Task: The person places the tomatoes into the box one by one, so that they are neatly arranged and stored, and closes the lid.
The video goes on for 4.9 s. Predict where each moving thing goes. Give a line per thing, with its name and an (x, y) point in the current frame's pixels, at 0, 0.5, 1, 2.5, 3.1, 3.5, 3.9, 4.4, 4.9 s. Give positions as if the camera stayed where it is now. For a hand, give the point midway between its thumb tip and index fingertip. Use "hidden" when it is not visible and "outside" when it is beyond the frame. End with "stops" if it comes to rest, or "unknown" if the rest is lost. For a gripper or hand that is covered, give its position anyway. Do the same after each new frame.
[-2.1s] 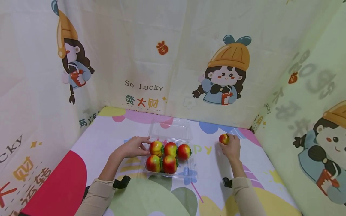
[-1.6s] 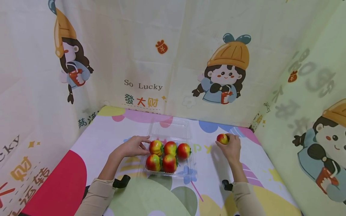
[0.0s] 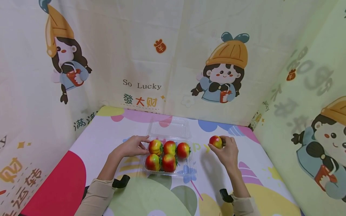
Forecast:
red and yellow tomato: (216, 142) (212, 144) (208, 146) (192, 154) (187, 158) (184, 161) (184, 163) (187, 163) (188, 161)
left hand: (148, 147) (149, 147) (149, 147) (149, 147) (149, 147) (149, 147) (149, 147) (148, 144) (144, 134)
right hand: (216, 143) (212, 145) (207, 147) (190, 157) (184, 162) (182, 164) (182, 165) (185, 160) (192, 147)

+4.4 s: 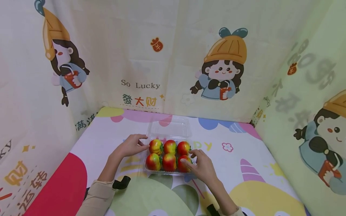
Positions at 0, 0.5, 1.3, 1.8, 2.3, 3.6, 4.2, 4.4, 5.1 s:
clear plastic box with hinged lid: (169, 148) (169, 148) (169, 148) (169, 148) (169, 148) (171, 141) (171, 140) (170, 140) (171, 143)
left hand: (147, 144) (143, 134) (140, 128) (142, 126) (144, 124) (147, 113) (147, 107) (146, 107) (146, 119)
right hand: (185, 160) (192, 145) (194, 131) (195, 129) (193, 128) (195, 119) (201, 112) (202, 113) (204, 125)

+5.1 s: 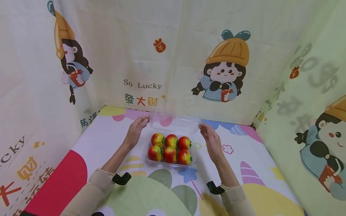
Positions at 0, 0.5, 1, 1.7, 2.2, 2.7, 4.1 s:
left hand: (147, 119) (146, 129) (145, 137) (143, 148) (145, 156) (145, 163) (144, 164)
right hand: (204, 126) (203, 137) (200, 145) (198, 154) (195, 162) (194, 170) (194, 170)

